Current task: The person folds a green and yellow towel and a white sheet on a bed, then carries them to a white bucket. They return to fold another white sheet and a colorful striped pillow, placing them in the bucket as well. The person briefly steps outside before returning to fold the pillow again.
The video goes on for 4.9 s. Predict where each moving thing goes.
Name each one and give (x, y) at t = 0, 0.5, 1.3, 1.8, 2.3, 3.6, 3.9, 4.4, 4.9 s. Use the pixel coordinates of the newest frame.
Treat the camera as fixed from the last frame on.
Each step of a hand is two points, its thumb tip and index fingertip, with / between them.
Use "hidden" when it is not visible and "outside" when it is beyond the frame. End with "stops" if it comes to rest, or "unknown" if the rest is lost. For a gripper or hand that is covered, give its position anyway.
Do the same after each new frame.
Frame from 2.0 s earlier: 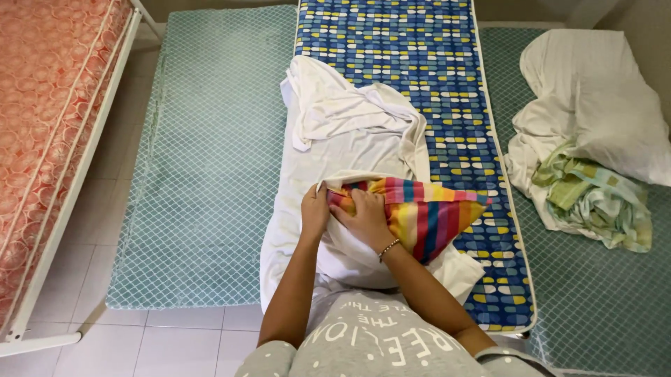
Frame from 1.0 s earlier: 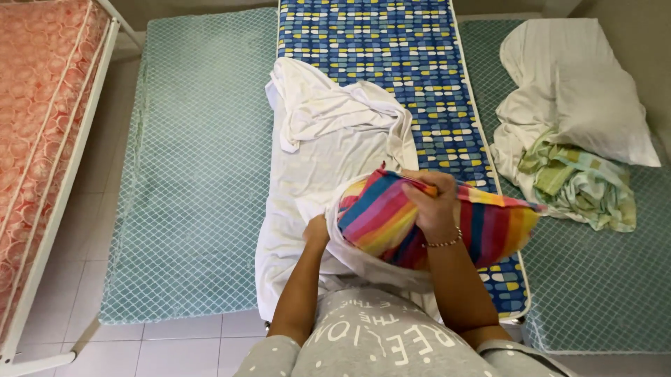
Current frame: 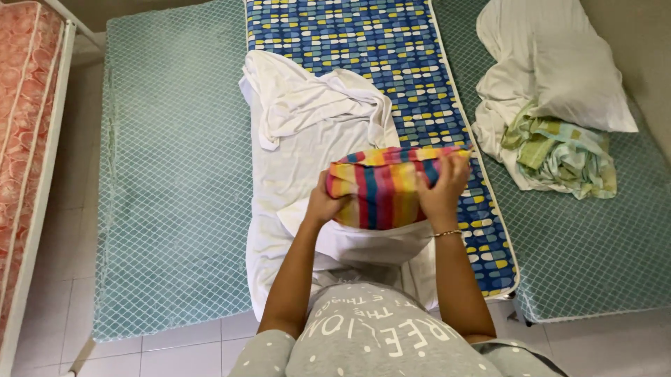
colorful striped pillow: (390, 188) (361, 195) (306, 183) (302, 183) (320, 177) (388, 226) (397, 206) (414, 187) (416, 199)
white pillowcase: (365, 243) (365, 243) (347, 240) (339, 246) (319, 234) (330, 249) (305, 245) (348, 232) (315, 216)
left hand: (354, 197)/(337, 167) (362, 202)/(337, 170) (349, 150)/(335, 146) (326, 131)/(314, 137) (380, 201)/(368, 172) (313, 200)/(311, 202) (299, 190)/(301, 191) (358, 189)/(360, 188) (388, 178)/(374, 164)
right hand: (417, 173)/(436, 154) (400, 175)/(406, 169) (384, 203)/(379, 199) (376, 214)/(375, 204) (331, 138)/(336, 120) (386, 181)/(393, 200) (503, 151)/(485, 160) (392, 189)/(399, 185) (356, 203)/(365, 184)

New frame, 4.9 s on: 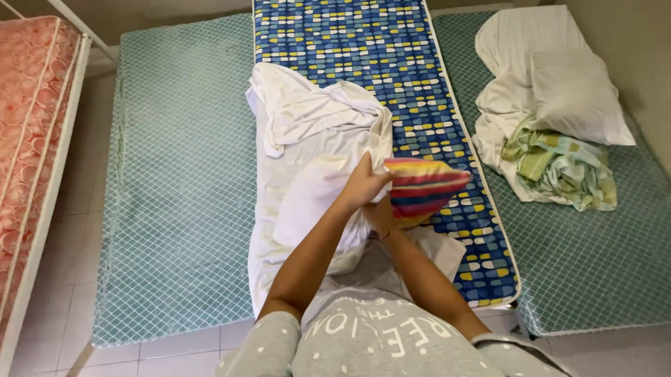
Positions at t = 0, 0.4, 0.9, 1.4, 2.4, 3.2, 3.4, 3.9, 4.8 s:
colorful striped pillow: (417, 191) (405, 181) (339, 224) (358, 214) (361, 176) (368, 184) (368, 184) hidden hidden
white pillowcase: (320, 204) (308, 122) (320, 146) (370, 142) (236, 181) (247, 279) (198, 328) outside outside
left hand: (389, 170)/(376, 157) (338, 156)/(330, 132) (282, 170)/(278, 161) (318, 141)/(318, 131) (254, 130)/(268, 124) (205, 273)/(196, 255) (160, 350)/(162, 334) outside outside
right hand: (358, 197)/(367, 179) (337, 121)/(329, 109) (328, 180)/(332, 170) (385, 153)/(388, 140) (402, 162)/(407, 149) (249, 265)/(240, 264) (208, 296)/(199, 298) outside outside

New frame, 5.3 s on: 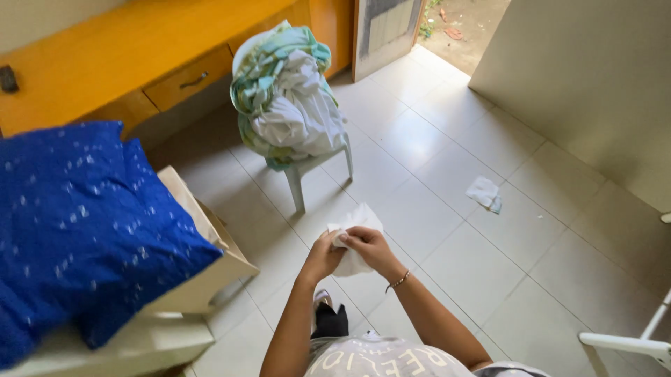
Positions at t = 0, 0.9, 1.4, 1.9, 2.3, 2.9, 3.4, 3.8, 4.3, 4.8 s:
white pillowcase: (354, 237) (309, 89) (297, 26) (294, 29) (294, 29) (294, 29) hidden hidden hidden hidden
left hand: (350, 244)/(347, 229) (278, 86)/(284, 87) (277, 36)/(254, 15) (316, 71)/(320, 72) (333, 48)/(337, 48) (432, 36)/(437, 38) (443, 36)/(448, 38) (443, 21)/(446, 23) outside outside
right hand: (345, 238)/(340, 237) (343, 103)/(332, 112) (345, 25)/(346, 18) (378, 64)/(374, 65) (392, 70)/(387, 73) (464, 64)/(460, 67) (475, 60)/(469, 65) (473, 27)/(469, 31) outside outside

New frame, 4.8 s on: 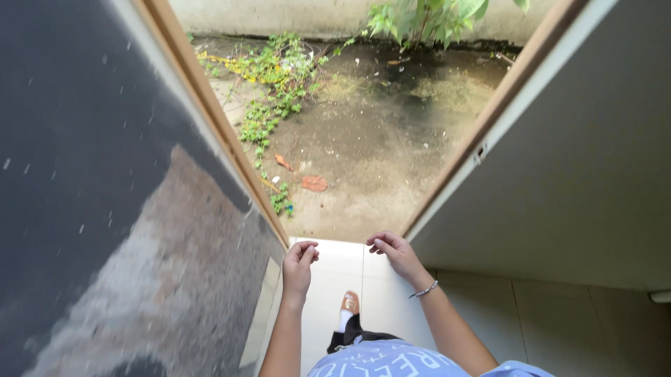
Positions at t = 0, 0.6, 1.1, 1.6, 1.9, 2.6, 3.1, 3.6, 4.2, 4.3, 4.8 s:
left hand: (311, 247)/(316, 245) (423, 231)/(425, 229) (496, 183)/(499, 182) (509, 196)/(511, 195) (490, 204)/(492, 202) (442, 224)/(445, 221) (440, 208)/(443, 206) (464, 181)/(467, 179) (555, 192)/(559, 195) (564, 194)/(569, 197) (650, 296)/(652, 302)
right hand: (377, 241)/(370, 241) (498, 226)/(489, 227) (576, 195)/(565, 195) (578, 192)/(568, 194) (555, 193)/(545, 196) (505, 203)/(498, 206) (506, 195)/(498, 197) (560, 194)/(551, 196) (613, 216)/(603, 214) (616, 229)/(606, 226) outside/(667, 368)

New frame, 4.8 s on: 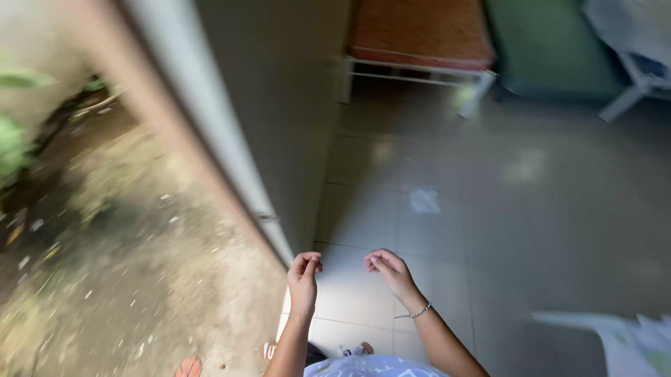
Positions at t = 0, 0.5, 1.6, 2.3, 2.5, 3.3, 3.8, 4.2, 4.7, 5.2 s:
left hand: (315, 257)/(320, 257) (453, 289)/(461, 292) outside outside outside outside outside outside outside outside
right hand: (374, 259)/(367, 260) (526, 339)/(516, 334) outside outside outside outside outside outside outside outside

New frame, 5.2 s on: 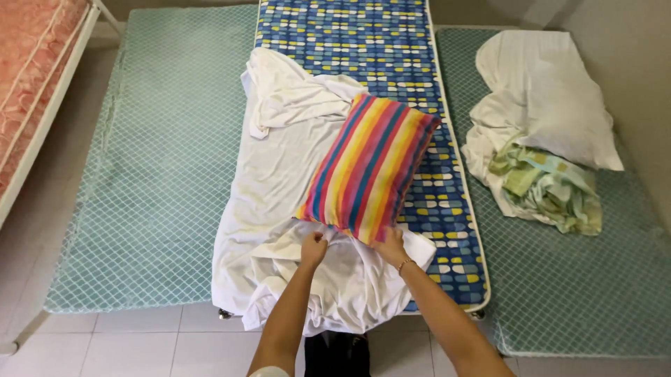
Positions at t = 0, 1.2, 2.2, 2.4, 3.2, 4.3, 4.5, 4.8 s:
colorful striped pillow: (369, 168) (341, 206) (289, 246) (286, 242) outside hidden hidden hidden
left hand: (326, 237)/(322, 231) (270, 224)/(276, 227) (243, 274)/(205, 289) (230, 271)/(210, 277) outside unknown
right hand: (369, 243)/(386, 225) (302, 276)/(309, 275) (345, 214)/(364, 216) (342, 212)/(350, 205) (121, 263)/(129, 266) outside unknown

